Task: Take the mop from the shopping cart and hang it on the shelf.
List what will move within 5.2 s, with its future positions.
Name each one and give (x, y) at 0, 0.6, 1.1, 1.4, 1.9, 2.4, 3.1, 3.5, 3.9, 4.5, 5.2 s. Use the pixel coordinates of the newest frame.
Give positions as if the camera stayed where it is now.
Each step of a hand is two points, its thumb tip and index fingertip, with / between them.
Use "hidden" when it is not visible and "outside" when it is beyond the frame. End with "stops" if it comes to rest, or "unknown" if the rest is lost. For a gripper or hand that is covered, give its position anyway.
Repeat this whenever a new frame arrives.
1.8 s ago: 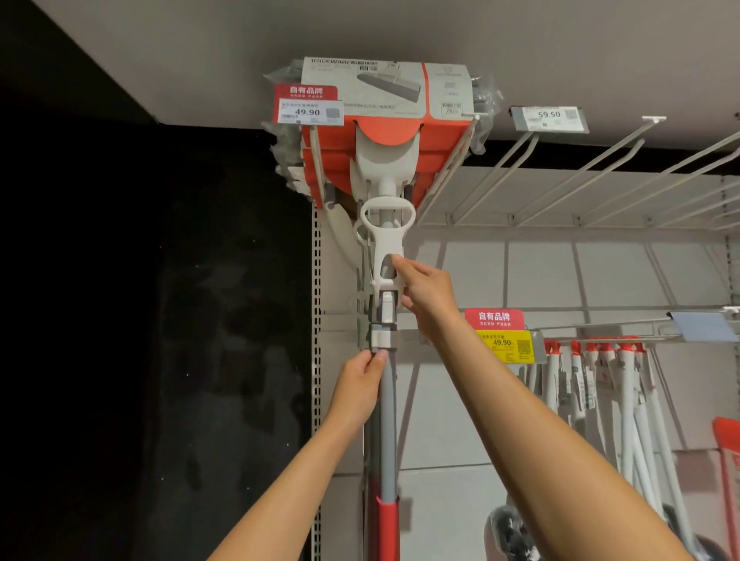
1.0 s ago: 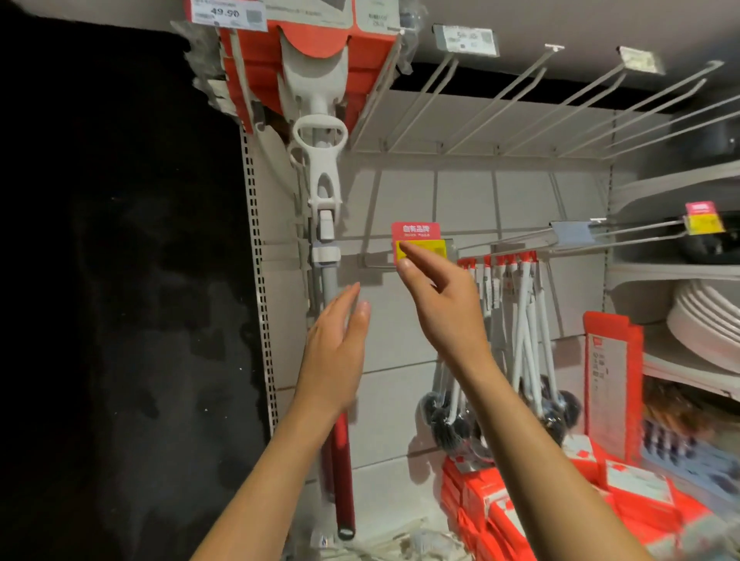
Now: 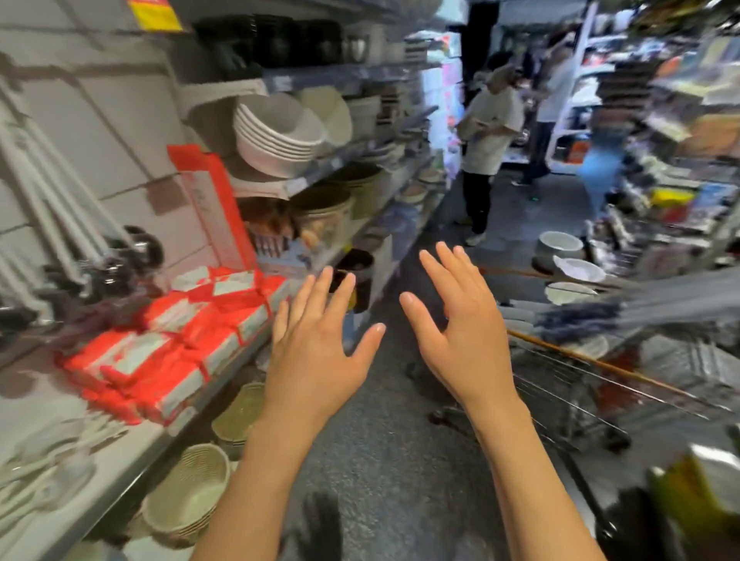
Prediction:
blue and white sponge mop in plastic sleeve: hidden (597, 330) (597, 330) (597, 330) (597, 330) (597, 330) (593, 346) (600, 336) (615, 320) (598, 259) (549, 196)
left hand: (378, 323)/(351, 268) (538, 269)/(518, 240) (585, 254)/(572, 250) (603, 260)/(596, 267) (547, 295)/(547, 312) (516, 312)/(527, 331) (511, 328)/(517, 342) (516, 321)/(521, 332) (527, 301)/(531, 309) (515, 231)/(520, 243) (500, 163)/(492, 175)
right hand: (405, 291)/(422, 249) (564, 260)/(582, 240) (611, 261)/(629, 250) (630, 268)/(643, 260) (585, 292)/(585, 288) (539, 317)/(537, 319) (529, 335)/(537, 337) (539, 325)/(548, 324) (547, 308)/(552, 314) (534, 244)/(555, 249) (511, 176)/(512, 186)

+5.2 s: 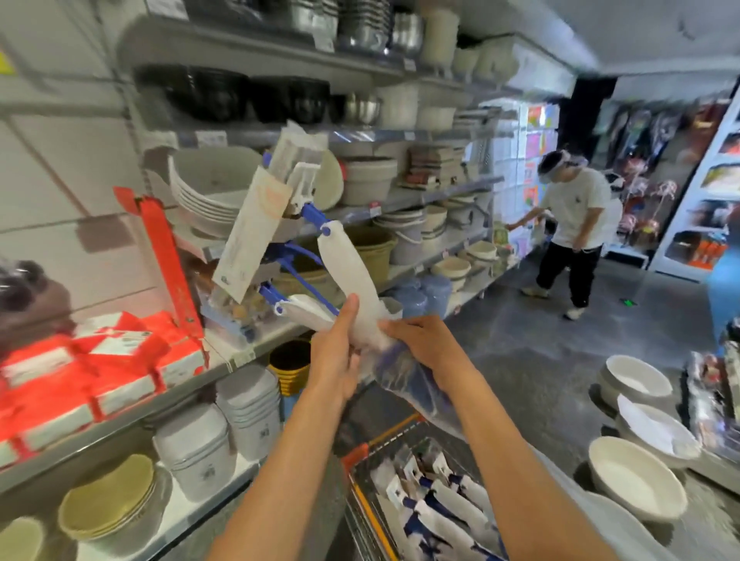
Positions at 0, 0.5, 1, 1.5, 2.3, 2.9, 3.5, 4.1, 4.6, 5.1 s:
blue and white sponge mop in plastic sleeve: (416, 385) (254, 264) outside outside (44, 170) (91, 124) (78, 82) (106, 71) (113, 71) (119, 71)
left hand: (357, 300)/(361, 312) (212, 172)/(217, 181) outside outside (43, 132)/(54, 141) (63, 93)/(44, 83) (63, 55)/(45, 39) (72, 43)/(51, 28) (56, 24)/(32, 3) (53, 18)/outside
right hand: (380, 324)/(381, 340) (248, 195)/(243, 210) outside outside (111, 135)/(105, 132) (125, 106)/(123, 98) (118, 71)/(113, 63) (121, 58)/(117, 51) (120, 51)/(121, 47) (121, 44)/(122, 37)

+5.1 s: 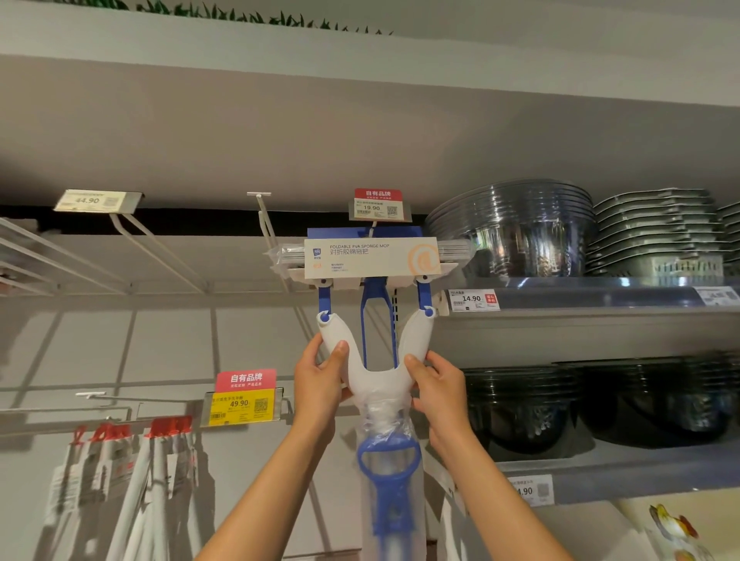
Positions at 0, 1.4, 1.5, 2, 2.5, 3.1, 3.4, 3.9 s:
blue and white sponge mop in plastic sleeve: (390, 463) (370, 456) (364, 456) (366, 467) (357, 467) (355, 452) stops
left hand: (340, 342)/(329, 326) (343, 372)/(352, 380) (340, 373)/(349, 379) (338, 399)/(353, 403) (349, 446)/(361, 459) (349, 432)/(357, 450) (354, 436)/(363, 449) (340, 433)/(359, 439)
right hand: (406, 357)/(409, 350) (384, 366)/(380, 370) (381, 368)/(376, 373) (374, 430)/(366, 431) (365, 428)/(358, 431) (363, 417)/(356, 423) (368, 419)/(360, 423) (371, 425)/(373, 422)

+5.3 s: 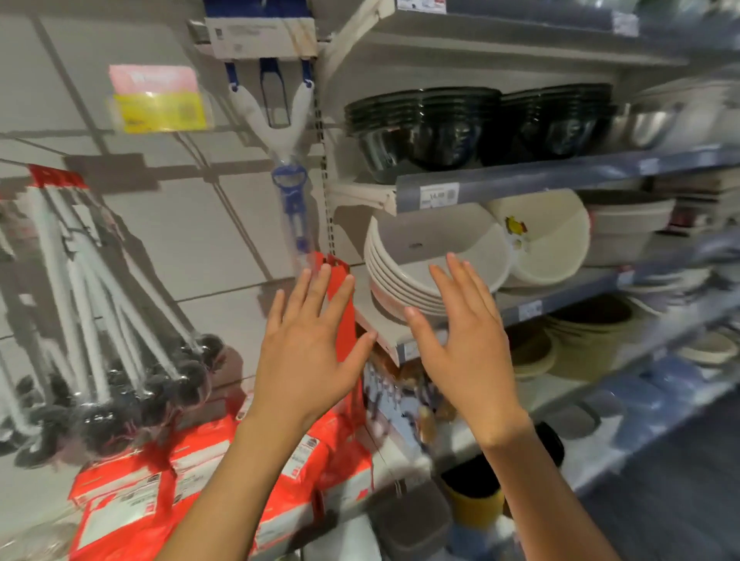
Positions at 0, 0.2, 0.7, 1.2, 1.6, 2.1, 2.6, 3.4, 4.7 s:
left hand: (372, 329)/(349, 275) (420, 396)/(401, 324) outside unknown
right hand: (411, 305)/(434, 260) (466, 392)/(501, 338) unknown

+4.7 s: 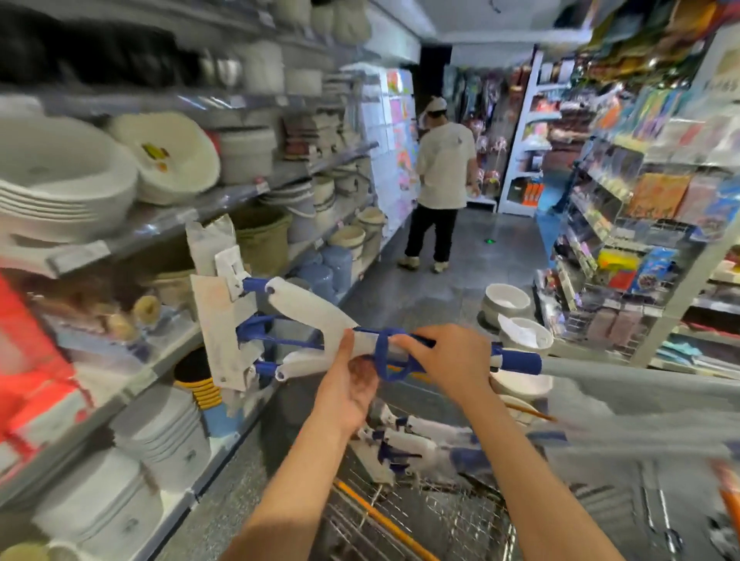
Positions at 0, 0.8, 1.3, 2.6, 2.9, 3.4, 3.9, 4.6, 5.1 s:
blue and white sponge mop with bare handle: (451, 356) (160, 291) outside outside outside outside outside outside outside
left hand: (355, 335)/(367, 341) outside outside outside outside outside outside outside outside
right hand: (392, 333)/(417, 351) outside/(71, 281) outside outside outside outside outside outside outside

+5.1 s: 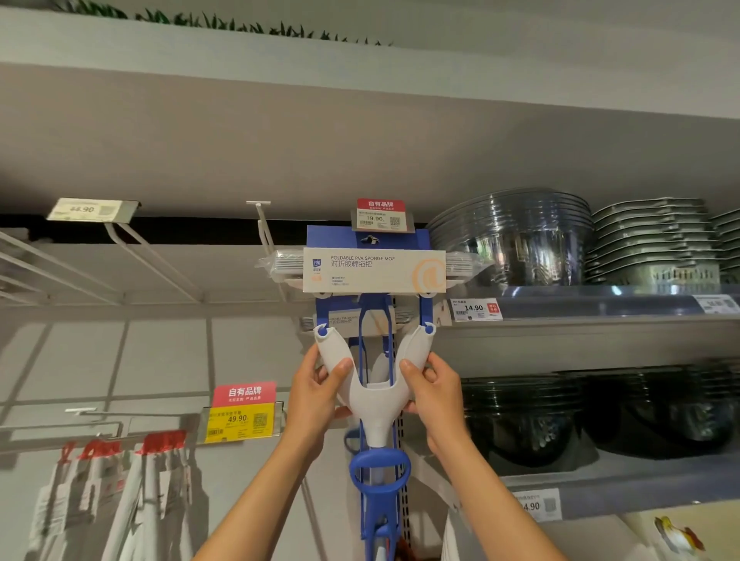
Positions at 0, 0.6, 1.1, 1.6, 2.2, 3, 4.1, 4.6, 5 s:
blue and white sponge mop with bare handle: (380, 486) (385, 490) (391, 487) (375, 486) (369, 468) (368, 466) (355, 509) (355, 509) hidden
left hand: (348, 359)/(337, 335) (352, 360)/(342, 340) (348, 354)/(341, 342) (344, 359)/(331, 345) (338, 365)/(325, 353) (336, 387)/(337, 382) outside unknown
right hand: (400, 362)/(405, 352) (403, 363)/(409, 360) (401, 355)/(405, 358) (390, 363)/(392, 362) (378, 366)/(382, 366) (377, 380)/(380, 378) outside unknown

